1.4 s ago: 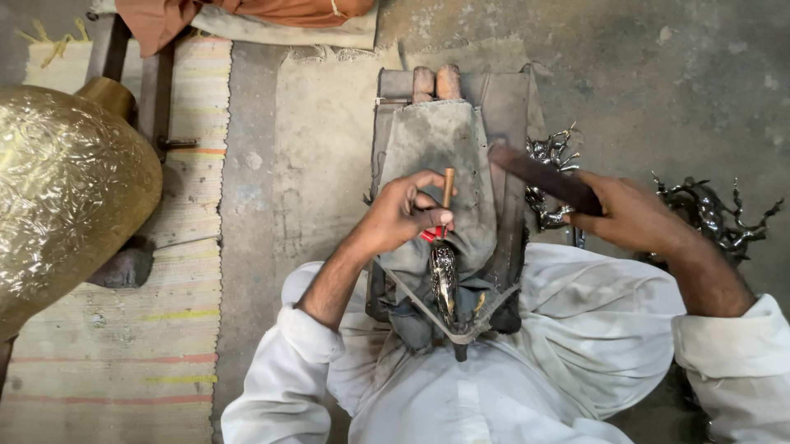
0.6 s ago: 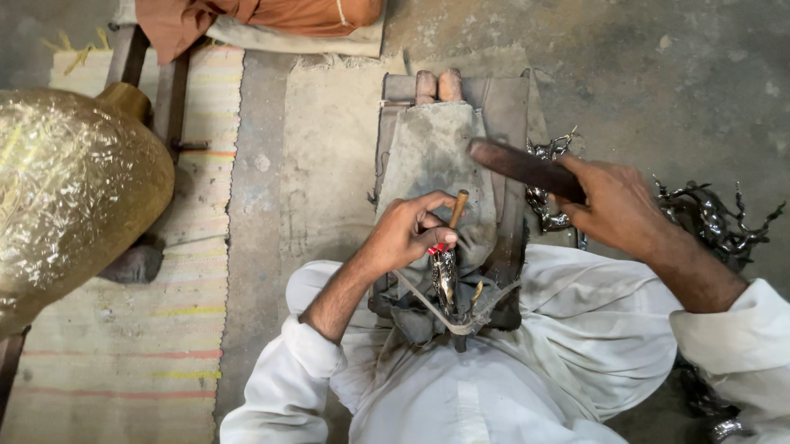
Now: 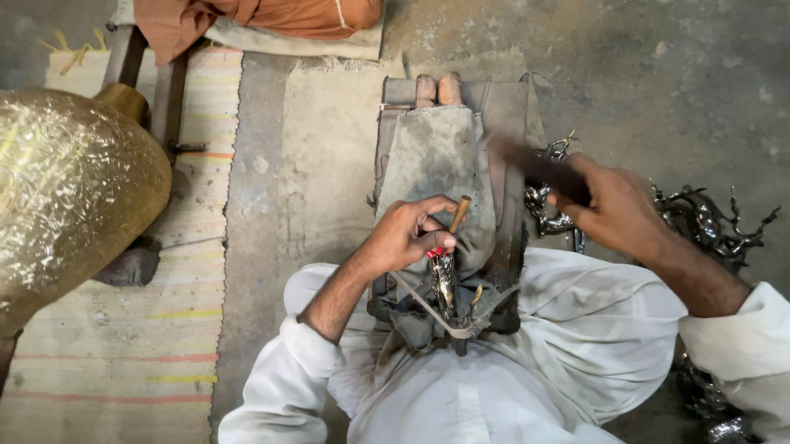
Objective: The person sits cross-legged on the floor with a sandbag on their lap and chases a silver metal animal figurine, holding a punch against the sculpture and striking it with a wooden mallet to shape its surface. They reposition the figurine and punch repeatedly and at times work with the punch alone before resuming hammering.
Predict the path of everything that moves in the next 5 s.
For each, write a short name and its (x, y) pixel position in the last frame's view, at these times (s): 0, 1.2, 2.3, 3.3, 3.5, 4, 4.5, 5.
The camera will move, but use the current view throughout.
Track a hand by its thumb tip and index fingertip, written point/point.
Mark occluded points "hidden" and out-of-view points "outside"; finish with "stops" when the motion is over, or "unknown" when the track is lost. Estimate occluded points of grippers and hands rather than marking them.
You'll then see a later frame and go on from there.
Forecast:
dark wooden mallet stick: (558, 176) (570, 208) (542, 211) (568, 202) (562, 188) (583, 206) (582, 166) (549, 212)
thin brown punch: (456, 222) (450, 222) (447, 231) (456, 234) (458, 233) (457, 235) (456, 227) (436, 223)
left hand: (451, 241)/(460, 212) (449, 238)/(456, 214) (448, 249)/(447, 220) (455, 251)/(457, 219) (457, 251)/(459, 219) (452, 253)/(458, 224) (455, 248)/(460, 211) (443, 241)/(439, 213)
right hand: (558, 207)/(564, 186) (572, 221)/(558, 186) (542, 237)/(550, 209) (563, 213)/(562, 183) (564, 209)/(569, 180) (575, 218)/(571, 189) (567, 203)/(575, 175) (567, 238)/(561, 210)

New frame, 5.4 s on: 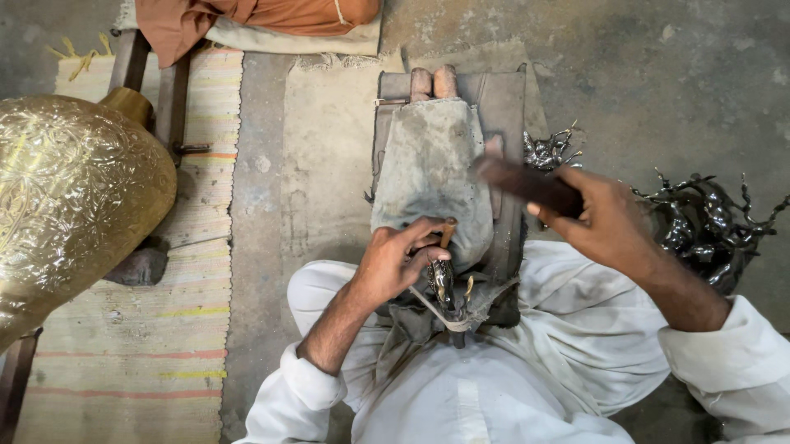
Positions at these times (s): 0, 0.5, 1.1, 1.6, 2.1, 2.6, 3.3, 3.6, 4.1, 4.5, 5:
dark wooden mallet stick: (543, 190) (550, 192) (566, 179) (576, 182) (545, 208) (557, 196) (555, 193) (571, 197) (557, 178) (580, 194) (544, 207)
left hand: (445, 254)/(450, 220) (448, 252)/(448, 221) (439, 252)/(453, 222) (448, 248)/(446, 216) (438, 252)/(435, 226) (442, 258)/(437, 228) (446, 259)/(441, 227) (440, 256)/(444, 227) (447, 257)/(439, 222) (452, 254)/(445, 223) (440, 260)/(432, 230)
right hand: (538, 215)/(550, 191) (559, 212)/(553, 178) (571, 216)/(562, 185) (576, 198)/(569, 164) (544, 233)/(555, 208) (552, 211)/(548, 178) (556, 208)/(549, 174) (563, 209)/(556, 178) (566, 201)/(564, 166) (579, 203)/(560, 169) (561, 228)/(558, 199)

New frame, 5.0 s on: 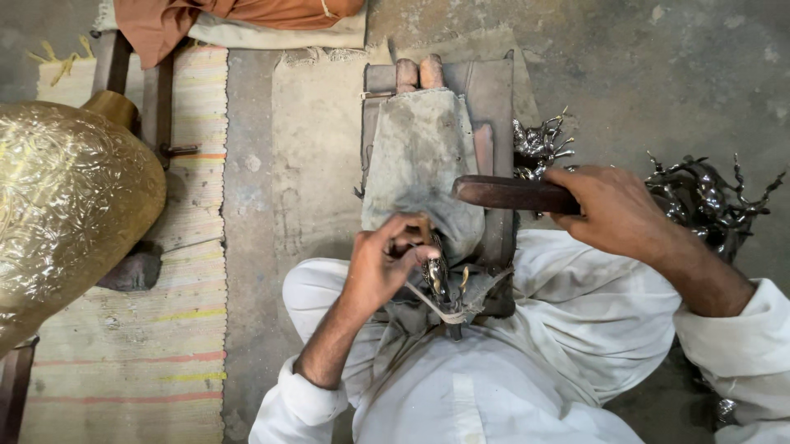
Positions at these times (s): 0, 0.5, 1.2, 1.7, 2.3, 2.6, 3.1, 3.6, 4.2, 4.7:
dark wooden mallet stick: (537, 196) (553, 189) (554, 189) (555, 165) (561, 159) (577, 180) (572, 209) hidden hidden hidden
thin brown punch: (428, 237) (436, 243) (440, 242) (444, 241) (442, 236) (441, 236) (375, 230) (361, 230) (344, 217) (329, 205)
silver deer figurine: (438, 276) (438, 276) (438, 276) (438, 276) (438, 276) (438, 276) (438, 276) (438, 276) (449, 271) (457, 279)
grey rope strap: (426, 301) (426, 301) (426, 301) (426, 301) (426, 301) (426, 301) (426, 301) (417, 285) (428, 285) (410, 283)
left hand: (434, 253)/(426, 224) (443, 257)/(433, 227) (441, 255)/(438, 225) (441, 255)/(440, 226) (446, 253)/(438, 222) (447, 253)/(438, 223) (391, 241)/(378, 224) (370, 224)/(370, 211) (396, 196)/(390, 184) (334, 176)/(338, 180)
right hand: (555, 216)/(551, 187) (549, 205)/(539, 174) (553, 200)/(546, 169) (563, 202)/(554, 169) (565, 191)/(566, 159) (573, 197)/(555, 159) (560, 240)/(568, 221) (513, 276)/(505, 256) (482, 321)/(473, 307) (486, 337)/(483, 329)

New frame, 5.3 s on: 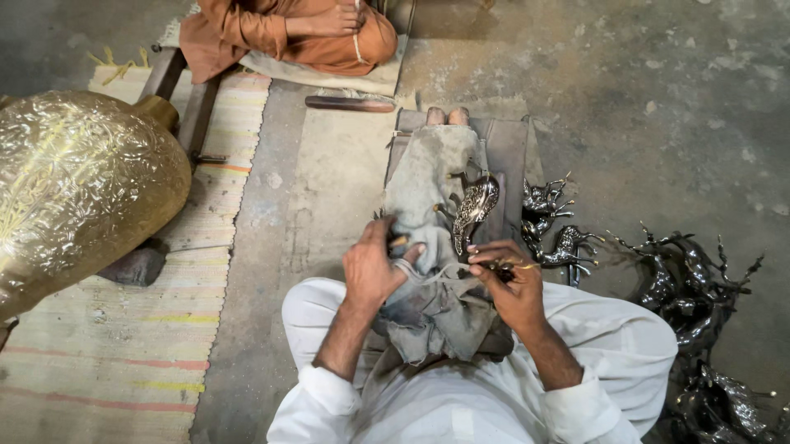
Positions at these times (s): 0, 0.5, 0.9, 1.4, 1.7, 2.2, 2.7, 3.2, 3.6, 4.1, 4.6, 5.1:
thin brown punch: (396, 243) (411, 259) (409, 313) (430, 240) (443, 199) (452, 243) (489, 308) (428, 245) (468, 298) (482, 380) (482, 400) (388, 320)
silver deer figurine: (473, 215) (462, 235) (456, 240) (457, 240) (458, 244) (465, 293) (468, 291) (454, 303) (449, 308) (447, 287) stops
grey rope strap: (417, 274) (428, 287) (430, 314) (448, 250) (476, 220) (487, 254) (517, 277) (483, 276) (499, 294) (505, 328) (510, 337) (441, 332)
grey padding cloth: (427, 195) (432, 202) (444, 207) stops
left hand: (418, 249)/(391, 219) (429, 263)/(401, 231) (424, 311)/(424, 308) (439, 221)/(434, 224) (459, 198)/(451, 192) (456, 248)/(455, 237) (485, 316)/(490, 306) (435, 249)/(438, 234) (481, 305)/(481, 289) (468, 360)/(492, 342) (484, 400)/(491, 358) (402, 314)/(418, 302)
right hand: (466, 264)/(466, 257) (460, 287)/(457, 279) (451, 305)/(464, 277) (513, 271)/(525, 240) (463, 321)/(458, 292) (517, 321)/(515, 315) (498, 342)/(507, 330) (489, 351)/(487, 346) (475, 353)/(479, 346) (471, 357)/(475, 339) (467, 358)/(463, 317) (469, 343)/(501, 335)

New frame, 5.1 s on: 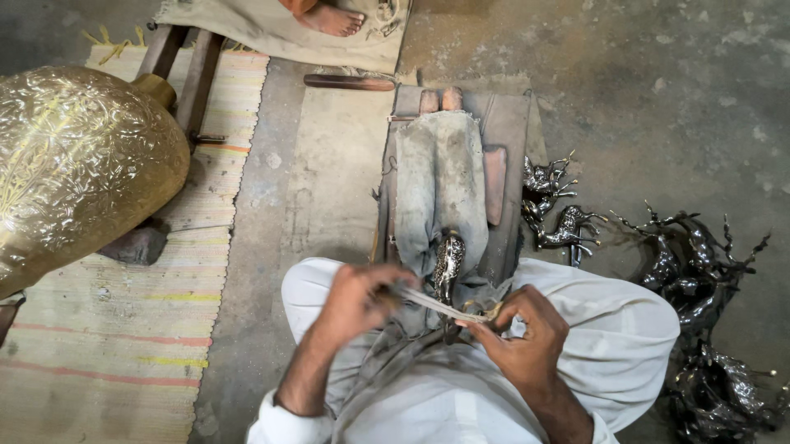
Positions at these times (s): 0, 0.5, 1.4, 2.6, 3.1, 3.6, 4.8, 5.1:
thin brown punch: (386, 297) hidden hidden (416, 202) (416, 210) (422, 195) (389, 235) (402, 234)
silver deer figurine: (448, 269) (450, 270) (453, 274) (454, 273) (450, 285) (452, 302) (446, 286) (447, 285)
grey rope strap: (437, 306) (426, 293) (424, 292) (433, 309) stops
left hand: (400, 292)/(416, 280) (411, 242)/(410, 230) (426, 198)/(433, 195) (440, 212)/(407, 181) (431, 223)/(406, 195) (435, 208)/(407, 184) (401, 248)/(400, 233) (419, 253)/(412, 229)
right hand: (467, 320)/(499, 312) (473, 321)/(465, 304) (457, 342)/(464, 316) (473, 326)/(460, 323) (462, 341)/(453, 342) (470, 361)/(462, 362) (477, 350)/(461, 346) (477, 352)/(461, 346)

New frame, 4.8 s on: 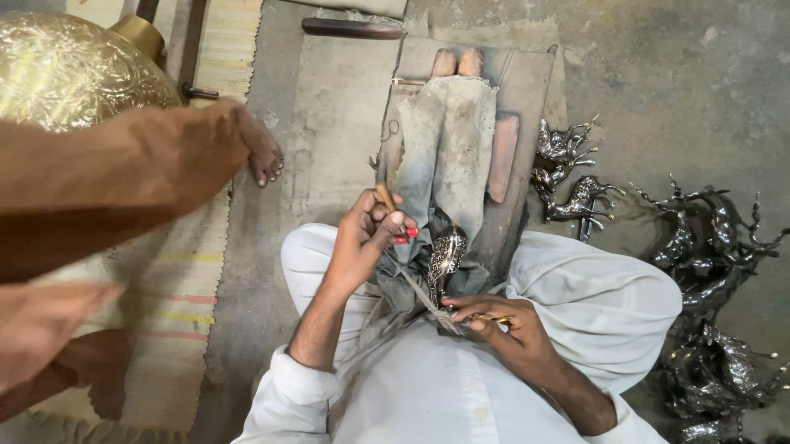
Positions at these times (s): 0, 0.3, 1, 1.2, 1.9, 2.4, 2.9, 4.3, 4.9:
dark wooden mallet stick: hidden hidden hidden hidden (582, 220) (569, 168) (596, 184) (595, 188) (597, 208)
thin brown punch: (389, 205) (403, 204) (427, 201) (426, 204) (462, 200) (470, 203) (471, 208) (467, 217) (468, 223)
left hand: (400, 219)/(400, 203) (420, 224)/(413, 198) (439, 223)/(438, 204) (437, 224)/(437, 205) (468, 222)/(460, 194) (474, 228)/(465, 196) (475, 230)/(466, 197) (473, 238)/(464, 209) (472, 238)/(464, 211)
right hand: (472, 324)/(457, 319) (471, 328)/(456, 320) (489, 241)/(493, 223) (478, 233)/(488, 215) (563, 223)/(549, 206) (584, 194)/(587, 165) (599, 199)/(592, 176) (603, 203)/(593, 179) (607, 227)/(599, 191)

